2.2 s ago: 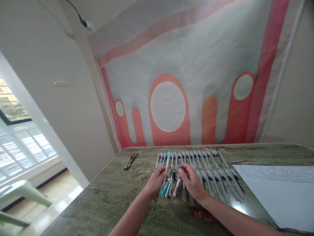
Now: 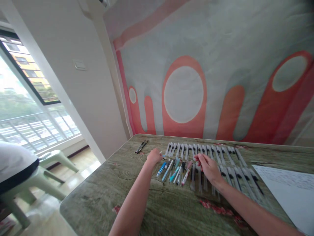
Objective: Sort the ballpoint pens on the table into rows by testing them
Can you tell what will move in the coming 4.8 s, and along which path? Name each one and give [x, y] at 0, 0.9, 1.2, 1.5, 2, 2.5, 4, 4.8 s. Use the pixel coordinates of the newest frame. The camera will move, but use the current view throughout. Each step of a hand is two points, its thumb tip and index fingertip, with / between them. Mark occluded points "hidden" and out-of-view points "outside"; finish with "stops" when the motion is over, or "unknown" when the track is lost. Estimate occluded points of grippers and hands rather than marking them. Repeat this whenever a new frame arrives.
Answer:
white pen with light blue tip: hidden [156, 160] [184, 158] [186, 158] [186, 160] [187, 162] [188, 156] [187, 157]
left hand: [163, 157]/[162, 157] [164, 146]/[167, 150] [183, 146]/[187, 146] [182, 147]/[187, 146] [180, 147]/[183, 146] [180, 147]/[182, 146] [181, 148]/[182, 148] [160, 136]/[160, 139]
right hand: [200, 155]/[195, 157] [198, 156]/[194, 159] [190, 161]/[187, 168] [188, 162]/[188, 171] [189, 162]/[188, 169] [190, 160]/[187, 169] [192, 158]/[189, 164] [190, 162]/[188, 165]

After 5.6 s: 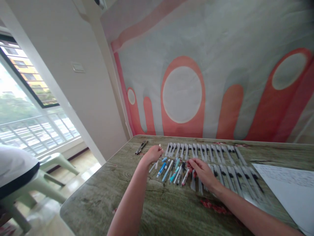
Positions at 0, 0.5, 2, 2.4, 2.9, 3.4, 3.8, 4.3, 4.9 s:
black pen: [142, 147] [142, 147] [142, 147] [142, 147] [142, 147] [144, 144] [146, 145] [174, 148] [184, 175]
left hand: [163, 152]/[163, 156] [163, 161]/[162, 162] [161, 159]/[161, 163] [162, 158]/[160, 161] [160, 156]/[160, 160] [145, 147]/[146, 147] [145, 149]/[146, 148] [172, 152]/[173, 149] [190, 161]/[191, 169]
right hand: [191, 161]/[188, 164] [191, 162]/[188, 165] [178, 196]/[180, 200] [178, 198]/[181, 202] [179, 192]/[180, 196] [181, 186]/[181, 190] [181, 188]/[182, 192] [193, 159]/[190, 160] [193, 158]/[188, 160]

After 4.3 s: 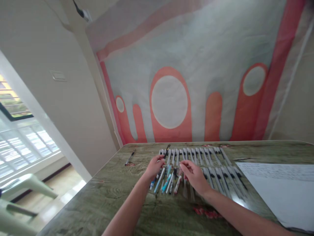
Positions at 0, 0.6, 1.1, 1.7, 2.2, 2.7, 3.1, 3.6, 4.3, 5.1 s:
black pen: [164, 157] [173, 185] [172, 185] [171, 183] [147, 164] [147, 166] [147, 166] [147, 166] [170, 172] [170, 167]
left hand: [163, 161]/[164, 157] [180, 169]/[181, 178] [179, 169]/[181, 181] [180, 169]/[181, 171] [152, 164]/[152, 166] [151, 167]/[150, 170] [151, 167]/[150, 169] [151, 167]/[150, 169] [165, 158]/[167, 157] [163, 158]/[166, 156]
right hand: [183, 166]/[180, 167] [183, 165]/[178, 168] [184, 165]/[180, 169] [183, 167]/[181, 172] [183, 168]/[179, 171] [182, 169]/[179, 172] [182, 169]/[179, 173] [181, 169]/[179, 174] [177, 175]/[175, 182] [177, 175]/[177, 180]

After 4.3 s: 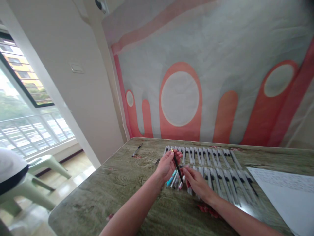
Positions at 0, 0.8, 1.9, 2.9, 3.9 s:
left hand: [173, 152]/[176, 152] [172, 152]/[174, 151] [173, 153]/[176, 150] [172, 153]/[174, 152] [154, 168]/[153, 166]

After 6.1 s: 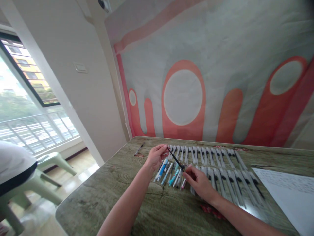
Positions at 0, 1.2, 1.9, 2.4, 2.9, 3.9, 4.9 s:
black pen: [177, 160] [182, 162] [152, 159] [153, 168] stops
left hand: [166, 146]/[167, 147] [181, 158]/[183, 159] [157, 155]/[156, 159] [156, 164]/[156, 166] [157, 164]/[156, 165] [157, 162]/[155, 166] [140, 151]/[139, 150]
right hand: [185, 174]/[186, 177] [185, 172]/[187, 177] [188, 170]/[186, 171] [187, 171]/[185, 172] stops

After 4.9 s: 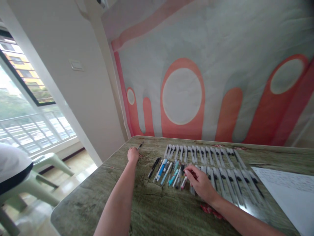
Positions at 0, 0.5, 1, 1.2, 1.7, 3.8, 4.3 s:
clear pen with black grip: [138, 147] [159, 142] [203, 156] [202, 156] [201, 157] [194, 155] [192, 155]
left hand: [138, 151]/[138, 150] [156, 147]/[158, 145] [196, 163]/[198, 160] [203, 159]/[204, 159] [200, 155]/[200, 163] [199, 156]/[199, 157] [197, 156]/[198, 156]
right hand: [187, 172]/[185, 174] [190, 168]/[187, 170] [212, 146]/[207, 147] [207, 149]/[205, 154] [203, 152]/[199, 156] [204, 153]/[199, 154] [201, 155]/[196, 155]

